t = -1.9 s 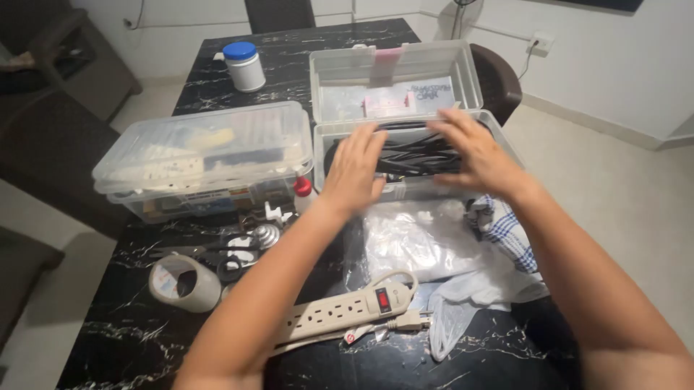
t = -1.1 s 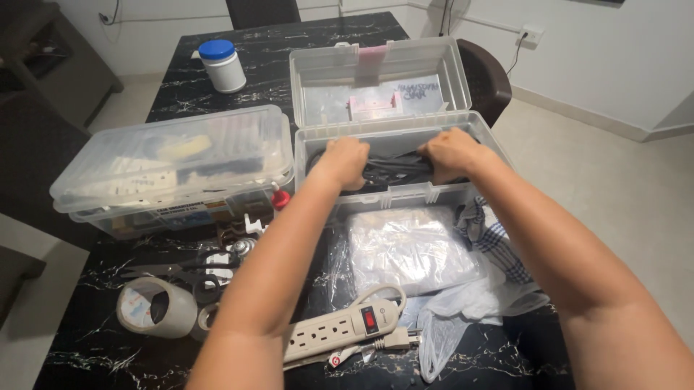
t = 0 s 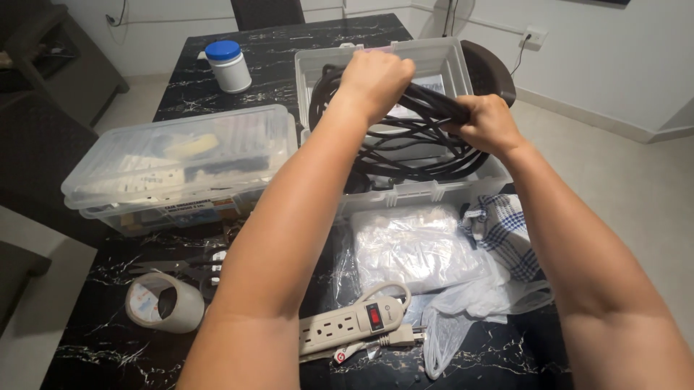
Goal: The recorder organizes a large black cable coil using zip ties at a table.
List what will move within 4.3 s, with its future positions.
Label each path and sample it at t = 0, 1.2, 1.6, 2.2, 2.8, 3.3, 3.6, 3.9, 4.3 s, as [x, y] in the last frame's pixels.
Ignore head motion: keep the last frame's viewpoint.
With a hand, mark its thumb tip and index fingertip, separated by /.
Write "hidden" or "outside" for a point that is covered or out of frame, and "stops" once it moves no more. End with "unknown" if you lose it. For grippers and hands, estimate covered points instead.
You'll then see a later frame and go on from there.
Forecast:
large black cable coil: [397, 128] hidden [411, 79] [416, 147] [417, 157] [418, 156] [418, 154] [416, 138] [430, 98]

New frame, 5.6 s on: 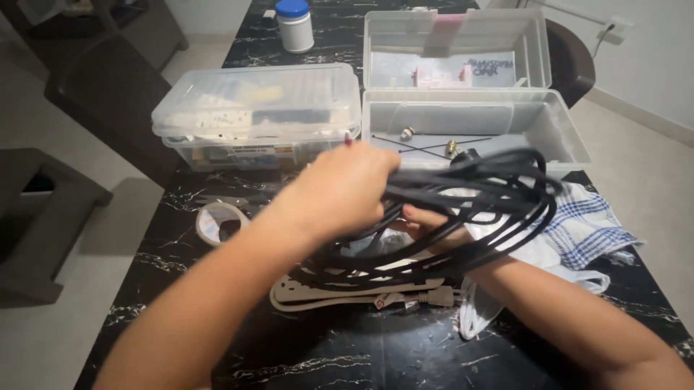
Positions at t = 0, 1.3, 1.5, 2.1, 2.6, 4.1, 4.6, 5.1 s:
large black cable coil: [423, 222] [385, 232] [385, 233] [407, 185] [485, 94] [416, 148] [415, 155] [409, 152]
left hand: [380, 200]/[383, 182] [372, 218]/[375, 217] [382, 216]/[381, 217] [350, 206]/[307, 133] [438, 176]/[425, 116] [400, 150]/[406, 132] [388, 145]/[385, 149] [391, 162]/[406, 143]
right hand: [404, 205]/[388, 193] [423, 259]/[420, 189] [431, 248]/[430, 215] [456, 171]/[457, 162] [532, 115]/[534, 112] [455, 176]/[430, 157] [462, 154]/[447, 155] [458, 150]/[433, 160]

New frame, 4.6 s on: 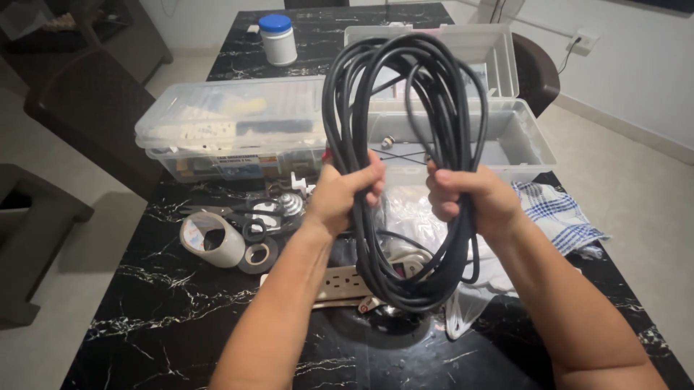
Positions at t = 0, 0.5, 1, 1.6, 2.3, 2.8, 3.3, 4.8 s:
large black cable coil: [403, 171] [398, 169] [404, 167] [407, 181] [437, 240] [425, 258] [413, 227] [400, 264]
left hand: [377, 161]/[373, 166] [380, 180]/[394, 160] [386, 166]/[397, 151] [373, 169]/[370, 171] [431, 212]/[424, 210] [438, 226]/[425, 228] [442, 199]/[447, 194] [436, 212]/[442, 196]
right hand: [448, 170]/[434, 171] [444, 166]/[420, 176] [444, 177]/[430, 176] [461, 163]/[445, 169] [462, 255]/[459, 275] [451, 268]/[433, 276] [430, 245]/[401, 254] [338, 209]/[338, 209]

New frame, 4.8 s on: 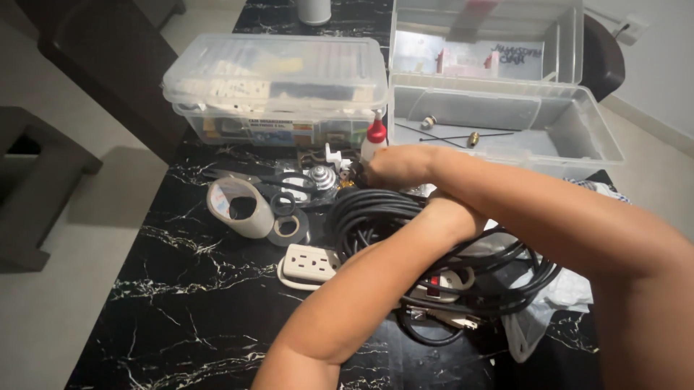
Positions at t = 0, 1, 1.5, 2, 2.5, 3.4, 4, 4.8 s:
large black cable coil: [442, 255] [462, 245] [460, 246] [453, 244] stops
black zip tie: hidden [609, 260] [594, 223] [507, 209] [498, 207] [483, 150] [495, 177] [485, 182]
left hand: [485, 204]/[491, 187] [467, 223]/[455, 211] [471, 216]/[459, 206] [471, 217]/[464, 212] [476, 217]/[473, 194] [486, 150]/[478, 93] [481, 180]/[493, 172] [481, 159]/[475, 160]
right hand: [381, 191]/[380, 191] [662, 267]/[642, 252] [616, 235]/[611, 223] [539, 233]/[545, 238] [518, 219]/[520, 215] [499, 182]/[505, 176] [499, 193]/[499, 182] [493, 195]/[493, 190]

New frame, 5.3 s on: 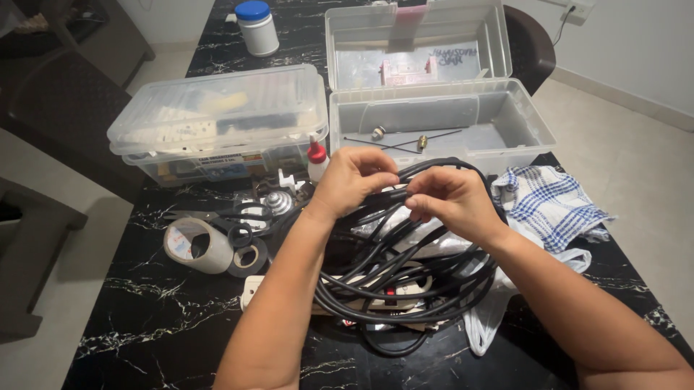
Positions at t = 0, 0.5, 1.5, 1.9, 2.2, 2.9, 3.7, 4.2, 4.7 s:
black zip tie: [402, 186] [400, 188] [401, 198] [400, 201] [400, 202] [400, 203] [401, 190] stops
left hand: [395, 180]/[394, 176] [388, 185]/[402, 178] [396, 197]/[393, 193] [394, 197]/[393, 194] [394, 199]/[394, 195] [394, 203]/[394, 198] [393, 191]/[391, 188] stops
right hand: [412, 200]/[410, 194] [412, 200]/[408, 195] [408, 210]/[405, 200] [408, 212]/[404, 204] [406, 214]/[403, 206] [406, 218]/[400, 203] [409, 203]/[407, 197] stops

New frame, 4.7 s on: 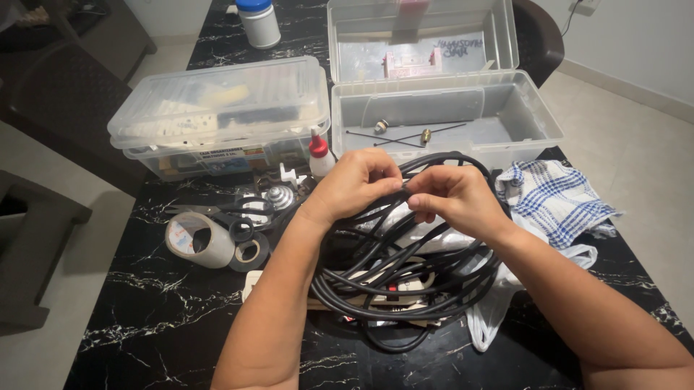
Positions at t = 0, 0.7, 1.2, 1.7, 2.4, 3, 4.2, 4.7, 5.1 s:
large black cable coil: [399, 238] [395, 238] [390, 236] [391, 234] [398, 226] [396, 202] [390, 175] [392, 174] [389, 179]
black zip tie: [404, 185] [424, 176] [425, 194] [445, 185] hidden hidden hidden hidden hidden
left hand: [398, 183]/[395, 179] [409, 182]/[406, 155] [375, 204]/[389, 155] [377, 184]/[381, 170] [368, 177]/[372, 170] [352, 153]/[355, 143] [337, 156]/[327, 139] stops
right hand: [413, 199]/[410, 192] [446, 175]/[440, 166] [453, 187]/[451, 181] [489, 167]/[489, 165] [463, 188]/[480, 185] [500, 162]/[483, 140] [442, 154]/[427, 149] [443, 150]/[431, 149] [452, 157]/[434, 145]

